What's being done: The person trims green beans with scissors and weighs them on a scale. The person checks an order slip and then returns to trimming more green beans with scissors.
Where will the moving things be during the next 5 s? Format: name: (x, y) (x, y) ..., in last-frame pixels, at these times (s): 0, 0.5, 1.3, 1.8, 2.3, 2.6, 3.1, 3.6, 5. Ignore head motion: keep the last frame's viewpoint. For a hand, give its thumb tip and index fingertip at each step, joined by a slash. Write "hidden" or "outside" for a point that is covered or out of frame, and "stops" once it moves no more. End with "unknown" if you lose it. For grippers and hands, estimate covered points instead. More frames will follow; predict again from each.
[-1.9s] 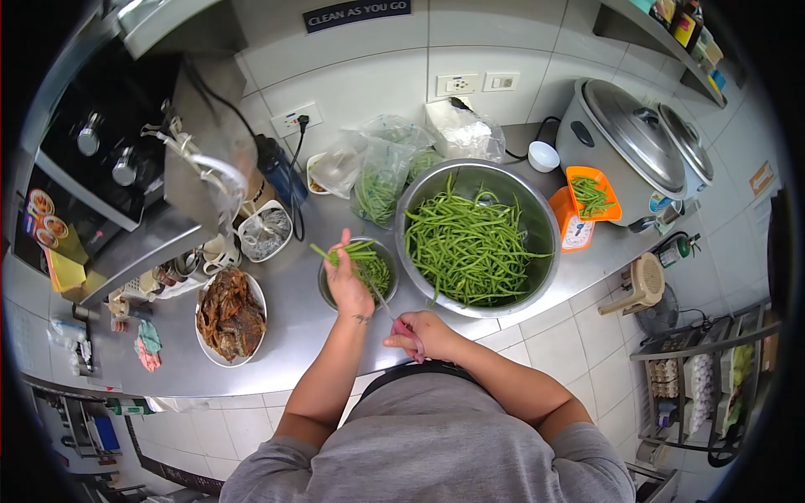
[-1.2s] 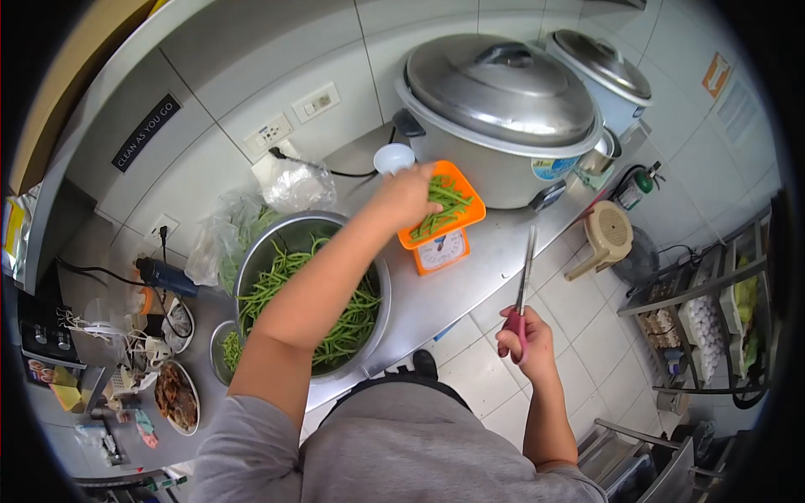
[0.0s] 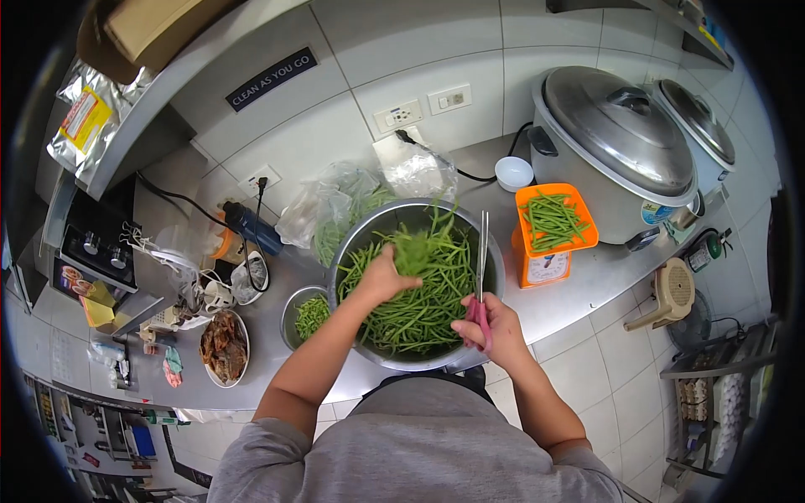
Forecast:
pink-handled scissors: (481, 287) (476, 275) (481, 227) (462, 229) (429, 246) (434, 241) (436, 239) (433, 236) (423, 241)
bunch of green beans: (409, 254) (401, 253) (412, 267) (407, 268) (388, 277) (392, 288) (394, 285) (407, 299) (408, 298)
left hand: (416, 280)/(401, 252) (398, 267)/(388, 245) (412, 281)/(410, 263) (405, 282)/(398, 268) (395, 277)/(406, 277) (403, 294)/(413, 284) (406, 300)/(412, 289) (406, 286)/(418, 289) (407, 294)/(411, 258)
right hand: (455, 326)/(466, 308) (438, 306)/(454, 288) (435, 256)/(459, 232) (421, 262)/(444, 237) (416, 289)/(425, 261) (411, 285)/(424, 257) (408, 286)/(421, 255) stops

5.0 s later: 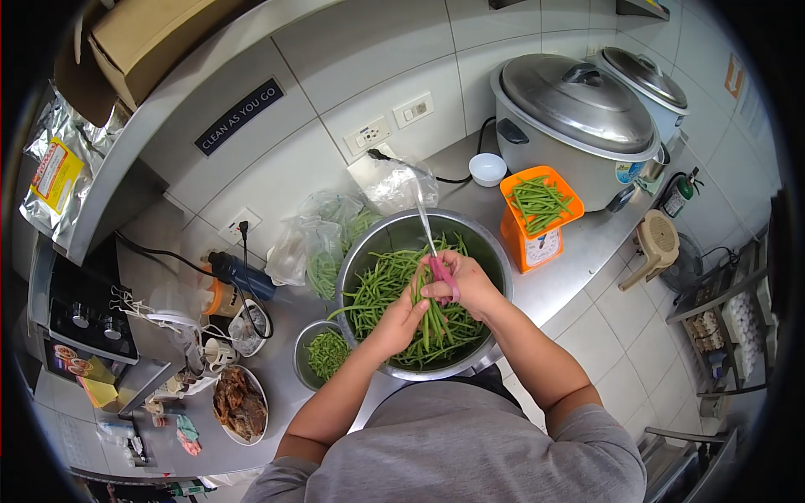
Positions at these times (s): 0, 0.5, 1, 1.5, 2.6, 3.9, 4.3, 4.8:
pink-handled scissors: (431, 246) (436, 236) (382, 253) (347, 399) (337, 387) (605, 283) (558, 285) (536, 278)
bunch of green beans: (429, 306) (425, 312) (351, 320) (304, 388) (309, 377) hidden hidden hidden
left hand: (427, 302)/(422, 266) (428, 311)/(426, 286) (376, 329)/(373, 308) (308, 385)/(315, 388) (299, 376)/(301, 373) (449, 260)/(432, 235) (455, 296)/(435, 248) (447, 271)/(436, 248)
right hand: (425, 289)/(425, 262) (430, 285)/(432, 255) (362, 310)/(370, 270) (355, 426)/(356, 407) (333, 413)/(347, 398) (595, 309)/(591, 293) (555, 322)/(551, 296) (524, 318)/(523, 279)

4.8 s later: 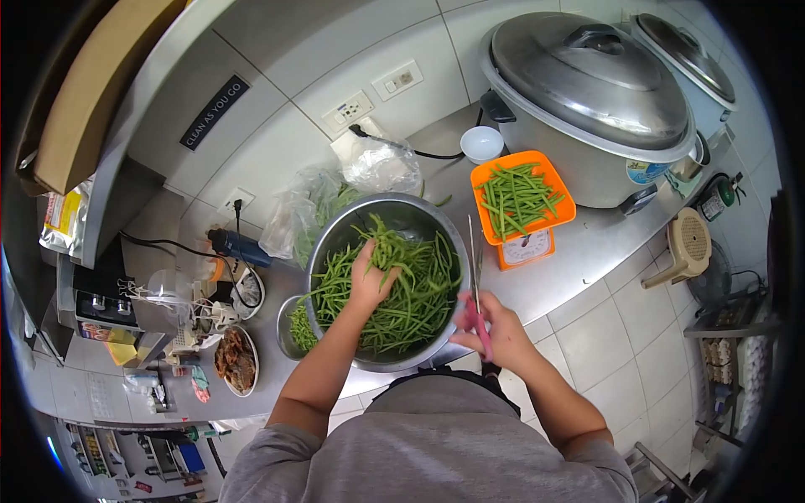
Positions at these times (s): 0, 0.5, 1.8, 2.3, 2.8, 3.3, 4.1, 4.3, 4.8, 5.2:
pink-handled scissors: (477, 298) (355, 234) (409, 250) (412, 256) (425, 262) (360, 239) (351, 248) (379, 239) (373, 236) (349, 259)
bunch of green beans: hidden hidden hidden hidden hidden hidden (340, 284) (323, 287) (343, 296) (338, 296)
left hand: (398, 267)/(389, 243) (355, 305)/(347, 265) (355, 270)/(357, 245) (376, 321)/(402, 312) (374, 308)/(369, 283) (329, 315)/(313, 267) (351, 304)/(349, 292) (340, 295)/(336, 284) (350, 305)/(349, 289) (353, 305)/(349, 277)
right hand: (448, 342)/(464, 296) (355, 271)/(358, 227) (385, 282)/(408, 254) (394, 287)/(416, 260) (386, 291)/(415, 257) (347, 278)/(357, 244) (341, 292)/(355, 254) (343, 278)/(374, 242) (348, 263)/(365, 234) (343, 295)/(351, 266)

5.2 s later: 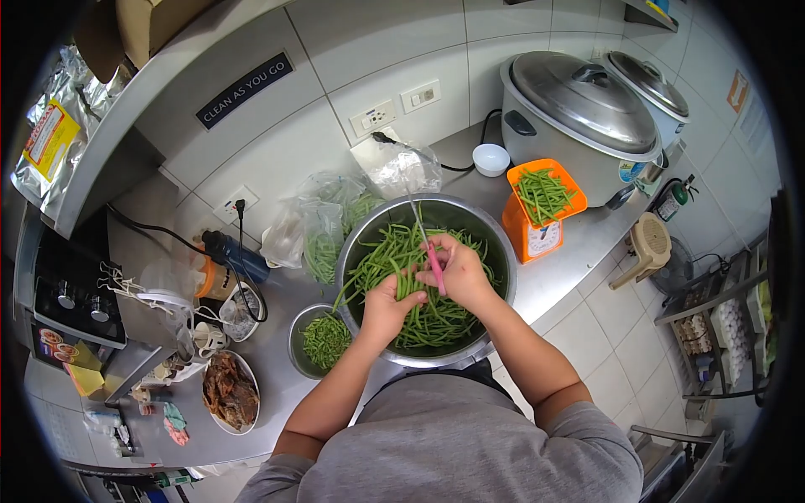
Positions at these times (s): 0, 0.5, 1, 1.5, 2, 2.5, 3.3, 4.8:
pink-handled scissors: (425, 240) (423, 240) (429, 225) (423, 224) (420, 232) (360, 336) (334, 378) (311, 381)
bunch of green beans: (405, 284) (408, 279) (415, 283) (416, 288) (406, 292) (310, 363) (301, 369) (292, 350)
left hand: (420, 293)/(411, 266) (422, 295)/(409, 252) (422, 290)/(428, 276) (424, 294)/(427, 288) (398, 272)/(410, 257) (320, 359)/(333, 350) (309, 365)/(318, 363) (280, 344)/(282, 341)
right hand: (419, 278)/(425, 248) (419, 281)/(420, 251) (420, 273)/(423, 242) (418, 271)/(420, 238) (411, 276)/(415, 243) (359, 388)/(361, 343) (333, 405)/(349, 394) (298, 400)/(321, 395)

